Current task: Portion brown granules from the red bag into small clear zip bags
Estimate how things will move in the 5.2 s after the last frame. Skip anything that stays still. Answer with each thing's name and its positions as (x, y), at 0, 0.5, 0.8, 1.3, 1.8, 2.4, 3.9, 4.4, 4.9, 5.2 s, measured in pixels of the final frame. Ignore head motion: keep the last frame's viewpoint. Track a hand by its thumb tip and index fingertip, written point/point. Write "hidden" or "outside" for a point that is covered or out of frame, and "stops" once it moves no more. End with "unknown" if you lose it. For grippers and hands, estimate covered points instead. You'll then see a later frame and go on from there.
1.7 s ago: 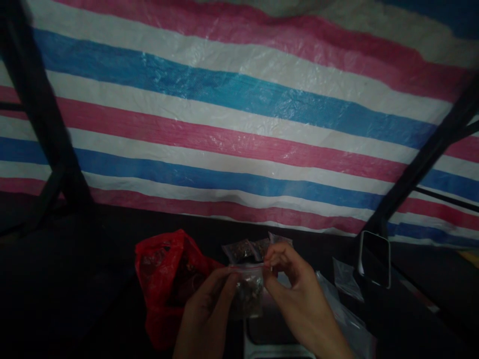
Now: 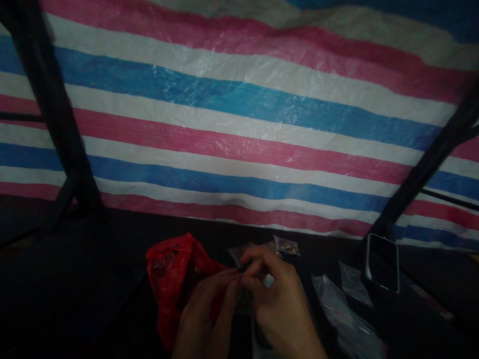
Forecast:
clear zip bag of brown granules: (244, 294) (283, 249) stops
small clear zip bag: hidden hidden (330, 297) (331, 296) (268, 311) (166, 293) hidden hidden (151, 334) (145, 327)
red plastic bag: (180, 286) (180, 286) (180, 286) (180, 286) (180, 286) (180, 286) (187, 296) (184, 298) (187, 294) (186, 290)
left hand: (235, 283)/(240, 275) (211, 288)/(209, 256) (209, 287)/(208, 259) (246, 312)/(254, 285) (259, 330)/(255, 281) (177, 292)/(186, 276) unknown
right hand: (248, 279)/(236, 262) (306, 229)/(299, 225) (347, 293)/(340, 286) (334, 297)/(324, 288) (275, 295)/(268, 279) (222, 324)/(207, 303) (222, 305)/(208, 291) (236, 311)/(207, 300) (218, 314)/(200, 299) (211, 310)/(190, 296)

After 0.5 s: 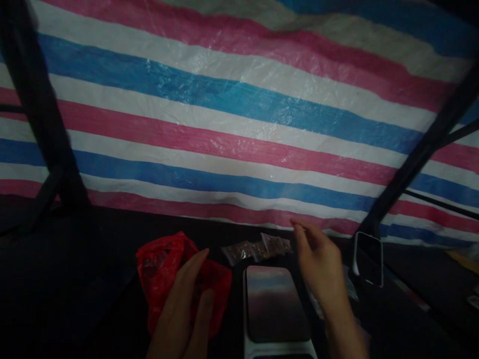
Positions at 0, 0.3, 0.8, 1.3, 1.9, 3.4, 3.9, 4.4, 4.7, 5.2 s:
small clear zip bag: hidden (320, 293) (321, 292) (260, 306) (158, 291) hidden hidden (141, 332) (135, 325) (141, 313)
red plastic bag: (177, 282) (177, 282) (177, 282) (177, 282) (177, 282) (179, 293) (176, 295) (180, 290) (178, 286) (161, 286)
left hand: (204, 285)/(202, 254) (202, 284)/(202, 257) (239, 308)/(247, 282) (251, 325)/(247, 278) (169, 289)/(179, 274) unknown
right hand: (298, 227)/(292, 223) (335, 288)/(329, 282) (323, 293)/(315, 284) (267, 290)/(260, 275) (214, 321)/(199, 300) (214, 302)/(201, 288) (228, 308)/(200, 297) (211, 312)/(192, 297) (203, 307)/(182, 294) (201, 298)/(187, 281)

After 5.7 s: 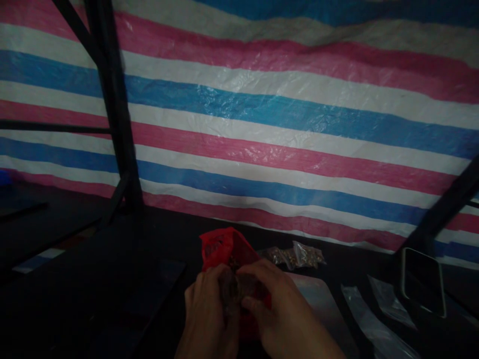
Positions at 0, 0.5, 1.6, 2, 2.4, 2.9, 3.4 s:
small clear zip bag: (231, 294) (247, 289) (209, 285) (192, 282) (191, 283) (199, 282) (206, 285)
left hand: (226, 295)/(230, 276) (248, 291)/(241, 267) (208, 288)/(210, 278) (208, 275)/(200, 273) (206, 277)/(199, 273) (219, 269)/(207, 265) (216, 271)/(204, 258)
right hand: (252, 302)/(230, 279) (268, 296)/(236, 273) (249, 282)/(234, 267) (247, 288)/(230, 274) (243, 289)/(223, 279) (238, 295)/(223, 284) (250, 289)/(238, 272)

